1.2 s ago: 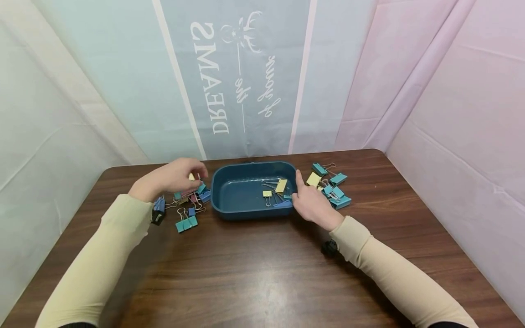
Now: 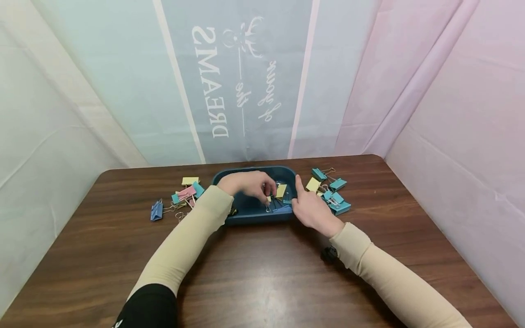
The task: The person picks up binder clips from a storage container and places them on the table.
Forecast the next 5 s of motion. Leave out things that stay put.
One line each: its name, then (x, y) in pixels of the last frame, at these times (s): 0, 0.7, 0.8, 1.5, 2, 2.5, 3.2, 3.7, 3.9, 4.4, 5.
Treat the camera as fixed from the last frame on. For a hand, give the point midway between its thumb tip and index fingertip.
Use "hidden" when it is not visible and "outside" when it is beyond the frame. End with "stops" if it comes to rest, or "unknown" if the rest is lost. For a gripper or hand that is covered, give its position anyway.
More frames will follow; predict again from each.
small yellow binder clip: (268, 199) (265, 198) (264, 196) (230, 172) (187, 190) (183, 208) stops
large yellow binder clip: (281, 190) (281, 190) (281, 190) (281, 190) (281, 190) (281, 190) (281, 190) (281, 190) (281, 190) (280, 187) (249, 162)
left hand: (276, 200) (268, 200) (267, 199) (232, 175) (189, 194) (185, 197) (252, 168) (289, 185) (289, 194) (287, 192) (254, 165)

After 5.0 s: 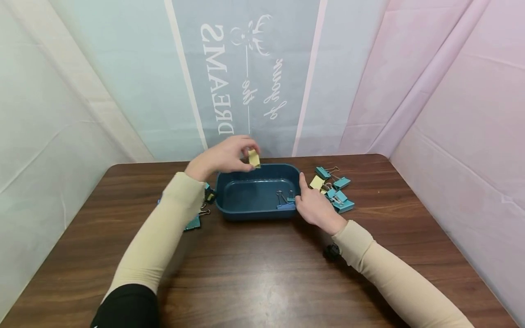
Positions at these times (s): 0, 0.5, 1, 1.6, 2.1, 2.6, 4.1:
large yellow binder clip: (254, 159) (198, 172) (182, 178) (177, 181) stops
left hand: (259, 162) (202, 175) (187, 180) (205, 162) (263, 157) (291, 189) (274, 185)

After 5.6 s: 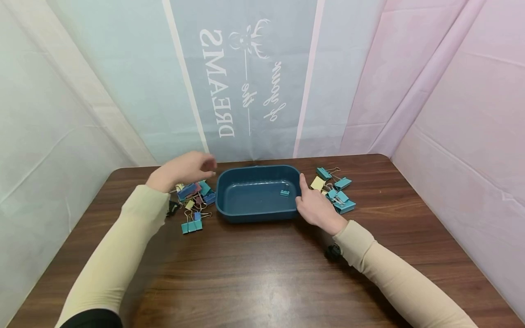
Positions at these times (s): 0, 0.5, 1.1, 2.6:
left hand: (217, 173) (274, 172) (292, 197) unknown

